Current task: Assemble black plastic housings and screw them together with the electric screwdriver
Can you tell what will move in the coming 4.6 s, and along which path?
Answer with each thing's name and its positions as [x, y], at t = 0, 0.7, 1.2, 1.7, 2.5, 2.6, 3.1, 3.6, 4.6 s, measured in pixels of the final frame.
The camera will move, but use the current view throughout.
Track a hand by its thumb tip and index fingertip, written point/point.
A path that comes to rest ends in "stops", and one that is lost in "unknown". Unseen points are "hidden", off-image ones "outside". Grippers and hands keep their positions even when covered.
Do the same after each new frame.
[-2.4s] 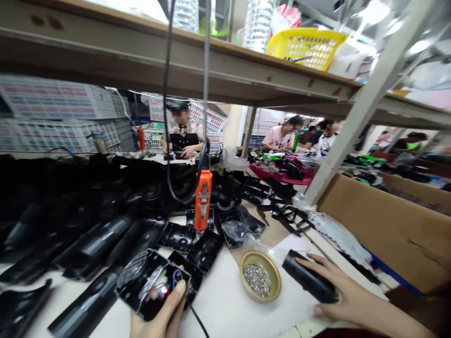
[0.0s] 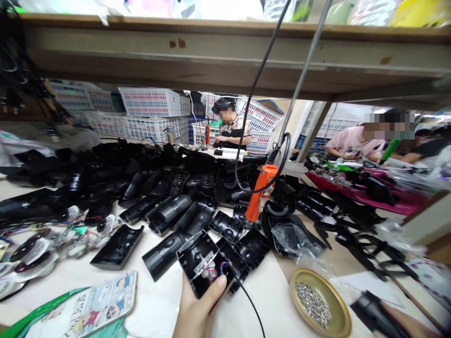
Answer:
black housing half with wiring and power cord: [203, 265] [206, 280] [204, 281] [197, 282] [199, 288] [203, 281] [202, 284] [206, 289] [209, 293]
black vented housing cover: hidden [232, 277] [216, 278] [204, 276] [211, 281] [216, 275] [213, 279] [212, 282] [215, 289]
left hand: [224, 270]/[200, 250] [193, 274]/[211, 259] [216, 285]/[198, 260] [201, 264]/[202, 257] [208, 270]/[197, 257] [207, 269]/[195, 257] [203, 267]/[186, 256] [218, 267]/[197, 256] [222, 274]/[204, 264]

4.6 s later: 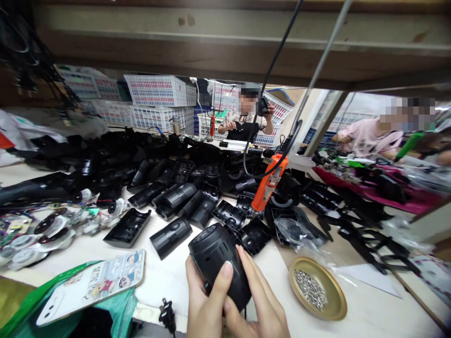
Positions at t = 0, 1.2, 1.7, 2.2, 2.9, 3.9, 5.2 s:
black housing half with wiring and power cord: [213, 270] [198, 263] [224, 304] [224, 316] [217, 302] [182, 331] outside
black vented housing cover: [220, 263] [201, 255] [228, 292] [224, 304] [217, 292] [182, 319] [243, 336]
left hand: [225, 254]/[208, 246] [195, 252]/[205, 246] unknown
right hand: [229, 292]/[241, 253] [236, 273]/[226, 272] [271, 256]/[237, 258] [261, 290]/[236, 286] [249, 283]/[236, 261] outside/[200, 284] [265, 330]/[252, 281]

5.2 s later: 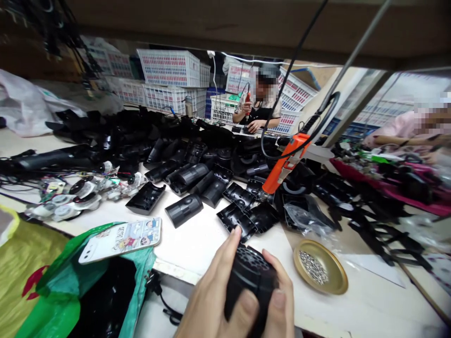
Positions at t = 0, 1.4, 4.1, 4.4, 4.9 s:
black housing half with wiring and power cord: [247, 293] [243, 299] [205, 255] [203, 255] [207, 287]
black vented housing cover: [251, 289] [243, 292] [207, 249] [204, 249] [210, 277]
left hand: [239, 261]/[241, 236] [255, 314]/[244, 270] [201, 242]/[218, 239] [203, 243]/[216, 237] unknown
right hand: [271, 289]/[261, 250] [272, 269]/[248, 268] [232, 279]/[232, 275] [236, 270]/[230, 264] [262, 250]/[237, 252]

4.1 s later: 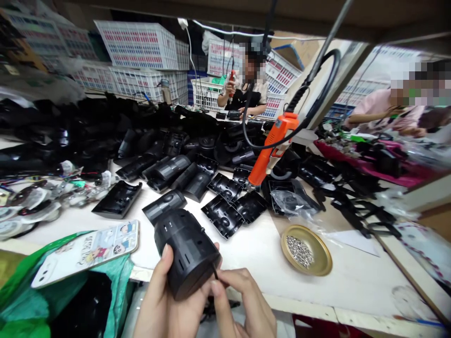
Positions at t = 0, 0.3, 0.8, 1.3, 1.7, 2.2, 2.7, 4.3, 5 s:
black housing half with wiring and power cord: [185, 259] [183, 259] [186, 298] [196, 311] [203, 291] [202, 283] [200, 282] [190, 272] [193, 270]
black vented housing cover: [188, 251] [186, 252] [189, 286] [196, 299] [203, 281] [202, 276] [200, 275] [195, 266] [199, 267]
right hand: [216, 281]/[214, 279] [220, 271]/[212, 266] [247, 247]/[221, 251] [236, 268]/[214, 269] [229, 252]/[217, 261] [230, 250]/[216, 258] [224, 253]/[213, 255] [215, 267]/[220, 228] [212, 278]/[216, 236]

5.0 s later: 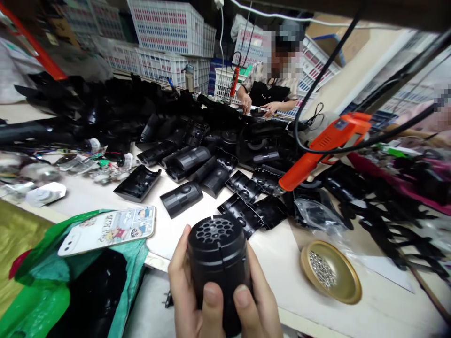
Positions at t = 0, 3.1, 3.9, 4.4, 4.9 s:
black housing half with wiring and power cord: [215, 274] [215, 267] [219, 255] [222, 256] [217, 250]
black vented housing cover: [221, 272] [215, 259] [220, 248] [223, 250] [219, 245]
small silver screw: hidden hidden hidden [272, 257] [238, 252]
left hand: [212, 275]/[178, 230] [199, 245]/[225, 252] [213, 238]/[211, 229] [220, 242]/[202, 221] [218, 240]/[202, 224]

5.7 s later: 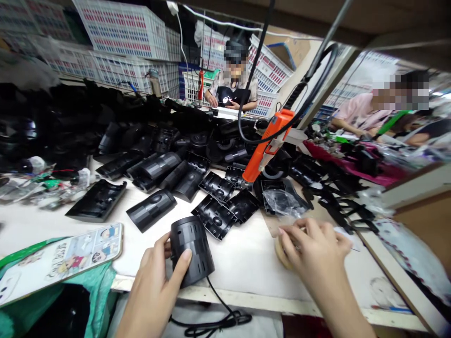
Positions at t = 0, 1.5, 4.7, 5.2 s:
left hand: [184, 247]/[174, 235] [183, 246]/[172, 222] unknown
right hand: [282, 228]/[280, 234] [226, 235]/[223, 238] unknown

